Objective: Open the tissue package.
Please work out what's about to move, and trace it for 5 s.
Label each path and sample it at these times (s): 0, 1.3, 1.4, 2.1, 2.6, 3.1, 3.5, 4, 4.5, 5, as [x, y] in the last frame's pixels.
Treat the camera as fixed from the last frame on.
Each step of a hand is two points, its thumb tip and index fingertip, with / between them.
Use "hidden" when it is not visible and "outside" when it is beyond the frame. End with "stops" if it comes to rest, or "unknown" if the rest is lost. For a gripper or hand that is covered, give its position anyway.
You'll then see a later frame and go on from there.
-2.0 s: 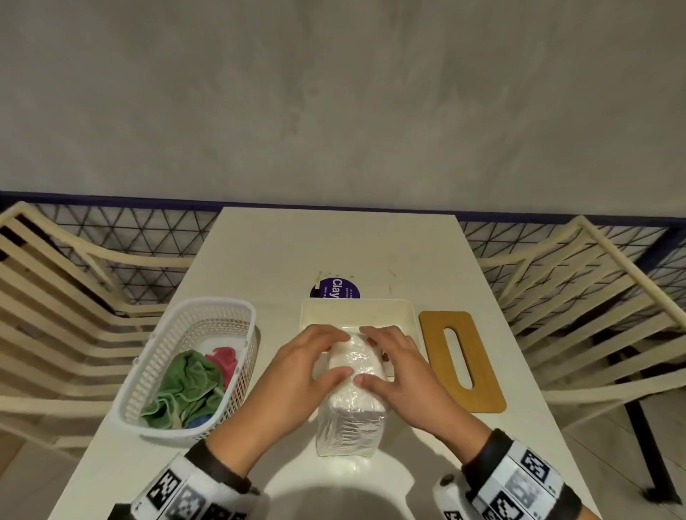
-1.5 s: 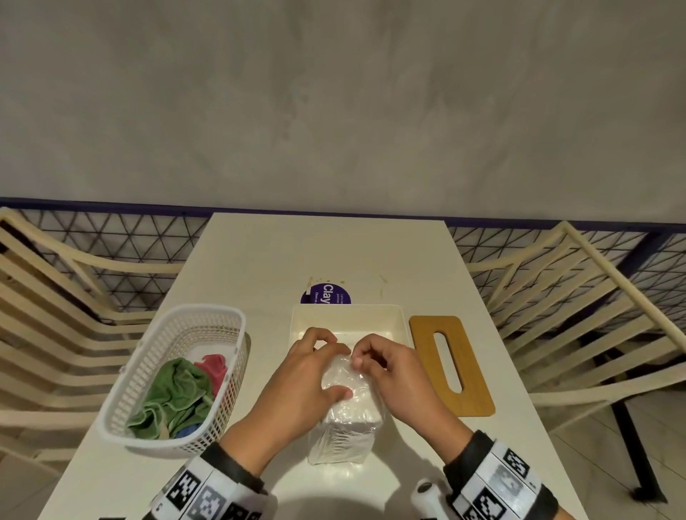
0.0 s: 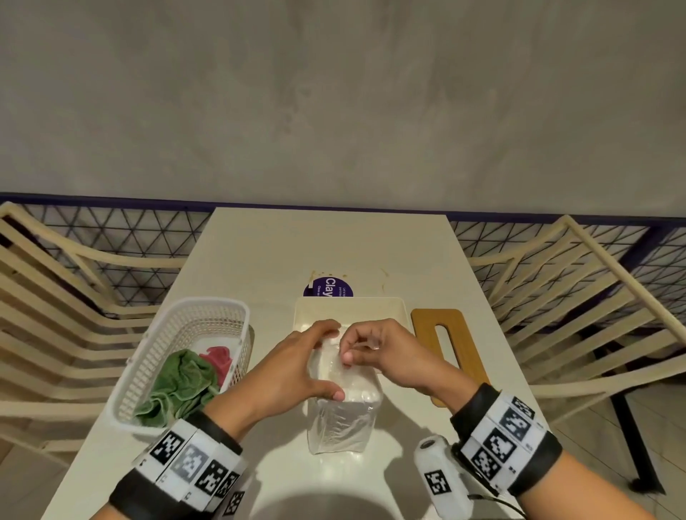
clear plastic tissue wrapper: [343, 402] [340, 398] [342, 399] [332, 400] [335, 404] [348, 407] [354, 411] [357, 404] [364, 398] [362, 408]
stack of white tissues: [343, 395] [340, 388] [342, 389] [334, 383] [332, 381] [340, 381] [346, 376] [349, 375] [364, 374] [360, 406]
left hand: [350, 397]/[344, 322] [300, 365]/[338, 324] [318, 362]/[353, 331] [324, 298]/[339, 308] [312, 347]/[310, 313] [300, 344]/[311, 314] [369, 392]/[355, 312] [346, 414]/[327, 314] [377, 421]/[355, 320] [391, 435]/[375, 348]
right hand: [340, 358]/[340, 358] [354, 414]/[366, 406] [348, 401]/[362, 394] [356, 429]/[355, 436] [374, 384]/[352, 377] [373, 388]/[382, 327] [377, 388]/[367, 350] [402, 389]/[379, 351] [393, 387]/[394, 361] [415, 424]/[416, 400]

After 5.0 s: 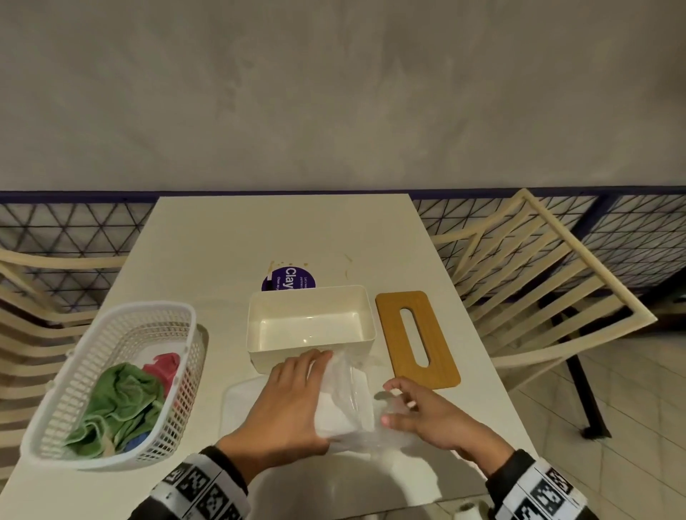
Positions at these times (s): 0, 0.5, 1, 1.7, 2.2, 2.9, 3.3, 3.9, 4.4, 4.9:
stack of white tissues: [319, 407] [320, 411] [316, 410] [320, 409] [314, 405] [318, 407] [325, 407] [332, 410] [339, 408] [343, 414]
left hand: [352, 436]/[333, 345] [337, 470]/[330, 365] [335, 452]/[330, 360] [342, 457]/[348, 364] [358, 441]/[331, 349] [342, 447]/[346, 356] [337, 453]/[339, 359] [338, 458]/[346, 364] [341, 469]/[336, 366] [326, 465]/[339, 372]
right hand: [378, 419]/[380, 393] [386, 398]/[381, 404] [360, 413]/[361, 413] [343, 411]/[352, 404] [338, 391]/[369, 375] [340, 407]/[342, 392] [354, 405]/[363, 380] [359, 403]/[368, 376] [371, 402]/[374, 372] [368, 415]/[373, 421]

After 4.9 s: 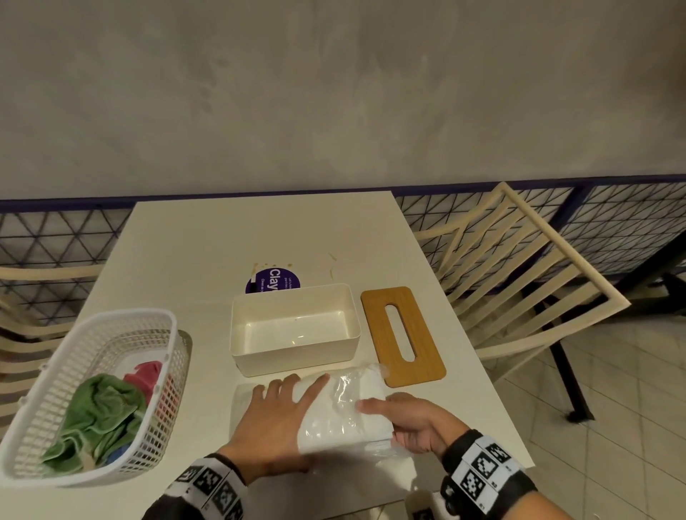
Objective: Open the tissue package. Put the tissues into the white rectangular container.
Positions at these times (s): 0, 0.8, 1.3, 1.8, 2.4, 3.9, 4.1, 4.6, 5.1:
clear plastic tissue wrapper: [313, 416] [303, 416] [303, 417] [332, 429] [323, 421] stops
stack of white tissues: [330, 413] [340, 408] [368, 406] [354, 351] [323, 231] [291, 296] [294, 304] [294, 313] [296, 318]
left hand: [314, 465]/[324, 371] [305, 468]/[307, 368] [299, 474]/[306, 377] [326, 482]/[317, 368] [347, 310]/[343, 304] [238, 312]/[239, 299] [241, 313]/[242, 307] [244, 337]/[245, 331] [246, 317]/[258, 299]
right hand: [355, 412]/[360, 418] [368, 411]/[371, 393] [403, 405]/[398, 385] unknown

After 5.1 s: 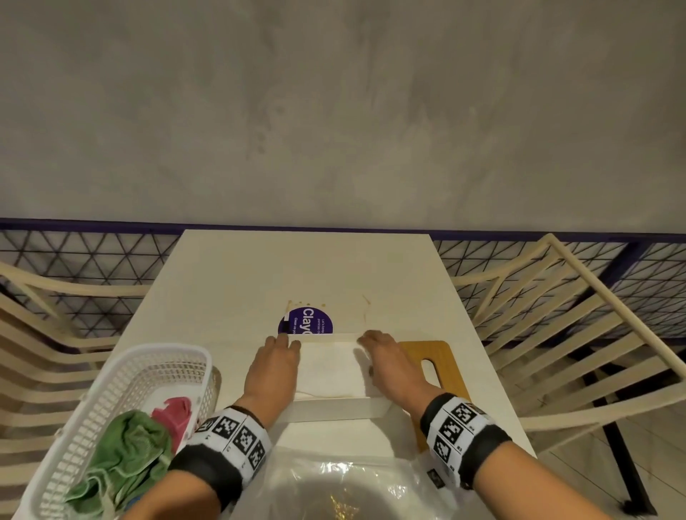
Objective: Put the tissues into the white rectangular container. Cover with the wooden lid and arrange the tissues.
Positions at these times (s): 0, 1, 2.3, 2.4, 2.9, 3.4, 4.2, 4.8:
slotted wooden lid: [434, 381] [432, 397] [328, 350] [327, 357] [330, 364] stops
left hand: [279, 363]/[292, 345] [338, 374]/[337, 358] [280, 340]/[267, 358] [280, 348]/[266, 368] [284, 358]/[273, 357] [284, 358]/[272, 358] [276, 391]/[285, 346] [282, 388]/[273, 349]
right hand: [378, 361]/[361, 333] [436, 406]/[465, 390] [369, 344]/[394, 346] [368, 352]/[389, 355] [378, 359]/[390, 349] [380, 358]/[385, 337] [374, 387]/[371, 338] [369, 377]/[363, 349]

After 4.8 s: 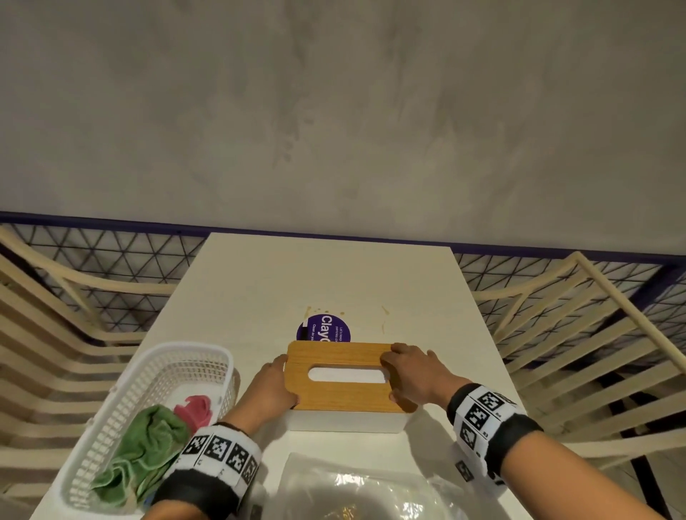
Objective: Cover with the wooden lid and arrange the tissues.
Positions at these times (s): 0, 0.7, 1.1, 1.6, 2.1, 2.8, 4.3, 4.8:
left hand: [300, 393]/[292, 354] [312, 392]/[288, 366] [312, 388]/[302, 356] [312, 390]/[305, 357] [314, 391]/[303, 360] [314, 390]/[305, 358] [330, 358]/[329, 369] [337, 381]/[331, 381]
right hand: [387, 389]/[382, 360] [321, 369]/[327, 378] [329, 377]/[327, 377] [330, 378]/[335, 378] [335, 370]/[343, 371] [333, 373]/[340, 375] [373, 372]/[379, 372] [369, 381]/[372, 384]

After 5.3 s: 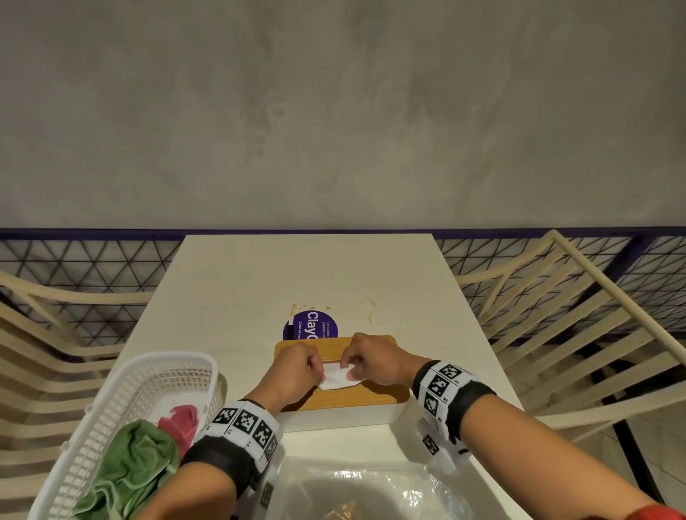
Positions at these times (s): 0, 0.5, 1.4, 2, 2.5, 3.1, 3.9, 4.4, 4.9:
stack of white tissues: [337, 375] [333, 366] [334, 376] [336, 368] [342, 362] [342, 364] [344, 365] [343, 363] [332, 371]
left hand: [321, 375]/[323, 377] [316, 367]/[318, 361] [324, 370]/[327, 373] [321, 358]/[322, 362] [317, 369]/[320, 361] [330, 383]/[328, 359] [336, 381]/[332, 358] [333, 355]/[331, 355] [318, 371]/[326, 367]
right hand: [347, 374]/[342, 364] [341, 378]/[350, 357] [351, 372]/[355, 374] [351, 364]/[356, 367] [359, 337]/[357, 344] [357, 350]/[358, 357] [356, 354]/[349, 360] [342, 382]/[343, 351] [349, 374]/[343, 365]

